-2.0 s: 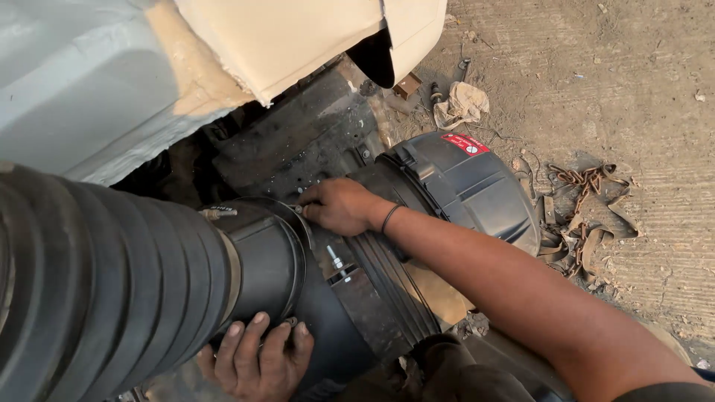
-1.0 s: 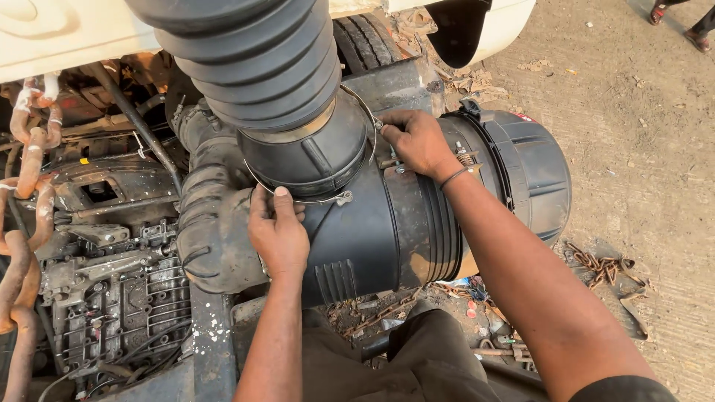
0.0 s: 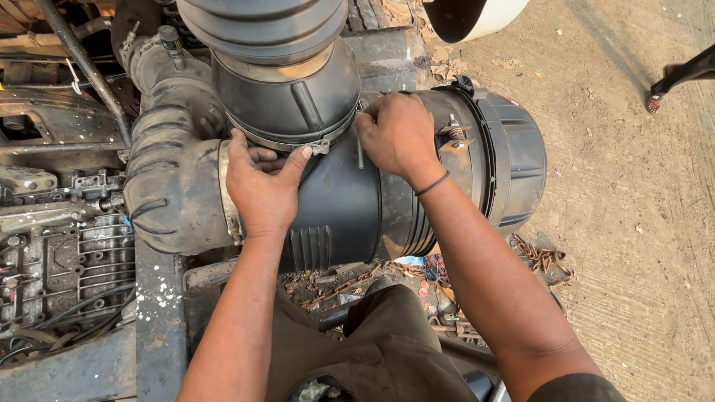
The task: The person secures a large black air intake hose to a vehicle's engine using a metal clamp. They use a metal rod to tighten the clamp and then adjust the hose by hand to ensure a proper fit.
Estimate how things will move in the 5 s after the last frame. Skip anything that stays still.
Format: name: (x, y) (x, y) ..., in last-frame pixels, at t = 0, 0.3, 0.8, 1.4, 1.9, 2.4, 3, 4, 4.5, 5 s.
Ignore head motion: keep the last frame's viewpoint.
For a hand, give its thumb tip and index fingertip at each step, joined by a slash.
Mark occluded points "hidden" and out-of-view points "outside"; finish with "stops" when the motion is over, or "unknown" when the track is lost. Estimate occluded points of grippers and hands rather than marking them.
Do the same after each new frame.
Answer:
metal band hose clamp: (311, 146) (314, 145) (309, 146) (303, 148) (296, 147) (291, 147) (292, 145) (300, 147) (302, 148) (313, 154)
left hand: (309, 151)/(238, 126) (309, 149)/(239, 127) (304, 149)/(235, 126) (295, 156)/(228, 126) (291, 158)/(225, 123) (287, 165)/(220, 125) (303, 157)/(231, 126) (287, 153)/(239, 130) (212, 131)/(224, 147) unknown
right hand: (363, 120)/(368, 125) (361, 139)/(368, 125) (341, 140)/(366, 121) (338, 139)/(362, 104) (332, 137)/(356, 102) (321, 142)/(353, 101) (317, 146)/(351, 105) (306, 166)/(358, 116) (321, 147)/(363, 120) (329, 154)/(372, 127)

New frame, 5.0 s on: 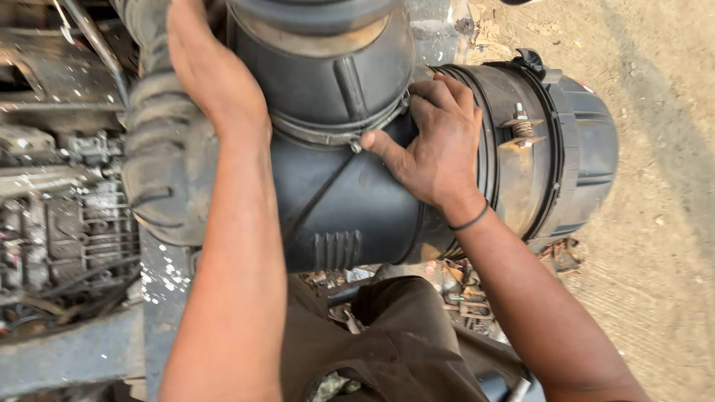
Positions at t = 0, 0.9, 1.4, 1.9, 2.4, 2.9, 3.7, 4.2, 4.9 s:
metal band hose clamp: (341, 138) (321, 138) (305, 128) (321, 126) (282, 123) (306, 123) (318, 123) (320, 128) (333, 129)
black ribbed air intake hose: (317, 3) outside stops
right hand: (361, 141)/(412, 109) (342, 142)/(395, 98) (320, 140)/(374, 99) (313, 141)/(363, 101) (302, 149)/(350, 116) (307, 149)/(362, 104) (313, 150)/(371, 111) (314, 151)/(372, 108) (320, 147)/(381, 99)

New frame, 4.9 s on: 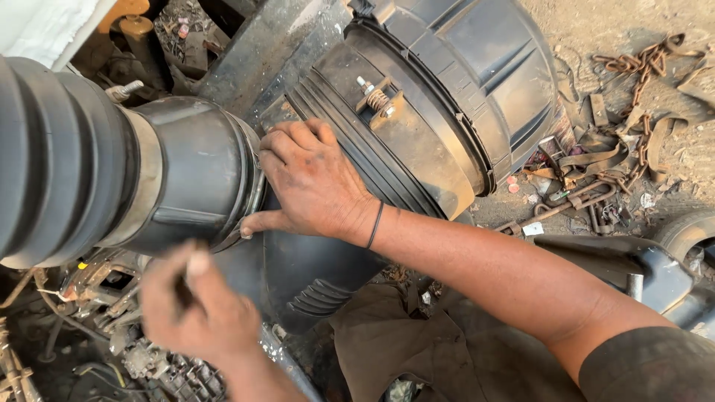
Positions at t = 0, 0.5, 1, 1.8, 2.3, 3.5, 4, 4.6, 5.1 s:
metal band hose clamp: (248, 212) (249, 218) (259, 208) (268, 206) (270, 204) (269, 197) (281, 170) (282, 172) (280, 183)
black ribbed air intake hose: (78, 168) (78, 168) (78, 168) (79, 149) (102, 152) (119, 191) (119, 191) (119, 191) (134, 143)
left hand: (198, 239)/(203, 237) (248, 232)/(239, 236) (267, 211)/(249, 232) (281, 209)/(214, 237) (284, 207)/(187, 240) (297, 183)/(193, 233) (298, 162)/(202, 210) (126, 290)/(131, 277) (134, 188)/(120, 171)
right hand: (247, 235)/(270, 154) (263, 217)/(276, 152) (283, 151)/(284, 144) (191, 69)/(248, 92) (200, 65)/(252, 90) (281, 191)/(316, 132) (283, 156)/(312, 110) (286, 166)/(309, 104) (279, 180)/(304, 121)

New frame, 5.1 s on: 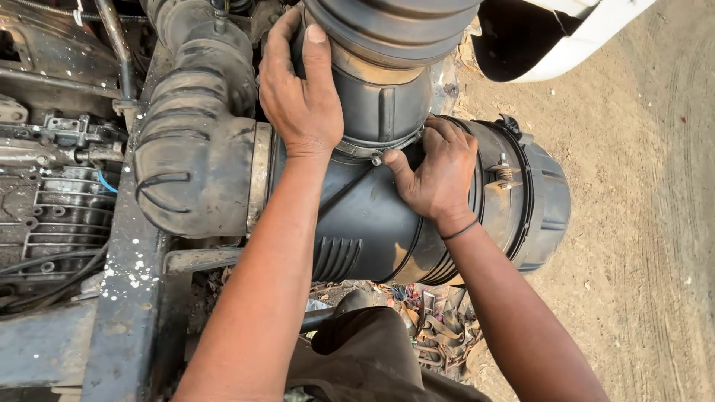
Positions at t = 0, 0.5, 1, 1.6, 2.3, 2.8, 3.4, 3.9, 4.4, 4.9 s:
metal band hose clamp: (366, 153) (377, 154) (386, 150) (362, 151) (373, 144) (369, 148) (351, 150) (334, 141) stops
black ribbed air intake hose: (385, 33) (391, 35) (393, 39) (390, 19) stops
left hand: (312, 43)/(296, 18) (314, 51)/(298, 26) (328, 44)/(308, 28) (373, 170)/(367, 163) (384, 180)/(378, 157) (372, 162)/(371, 157) (349, 159)/(347, 153) (326, 148)/(326, 153) (315, 151)/(316, 150) (329, 167)/(327, 150)
right hand: (382, 152)/(423, 138) (387, 151)/(425, 137) (398, 145)/(433, 137) (381, 148)/(418, 133) (395, 141)/(430, 129) (387, 146)/(423, 129) (363, 172)/(407, 135) (343, 162)/(393, 132) (339, 158)/(389, 131) (339, 156)/(391, 128)

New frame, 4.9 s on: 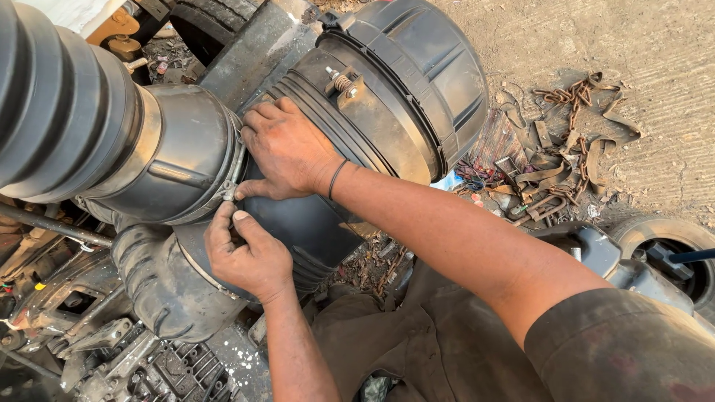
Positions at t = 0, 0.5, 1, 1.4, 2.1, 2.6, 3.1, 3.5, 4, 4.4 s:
metal band hose clamp: (225, 190) (233, 187) (269, 148) (280, 147) (271, 134) (266, 127) (273, 138) (253, 170) (229, 186) (225, 189)
left hand: (239, 213)/(229, 202) (249, 210)/(241, 203) (246, 189)/(245, 188) (251, 196)/(249, 194) (239, 197)/(235, 191) (239, 191)/(234, 184) (241, 195)/(234, 193) (252, 187)/(247, 188) (240, 192)/(232, 196) (232, 193)/(230, 204)
right hand: (239, 197)/(257, 133) (248, 189)/(263, 125) (281, 151)/(279, 102) (287, 153)/(285, 96) (284, 140)/(286, 94) (275, 143)/(290, 94) (284, 145)/(286, 98) (273, 166)/(271, 113) (247, 174)/(264, 136) (239, 142)/(258, 144)

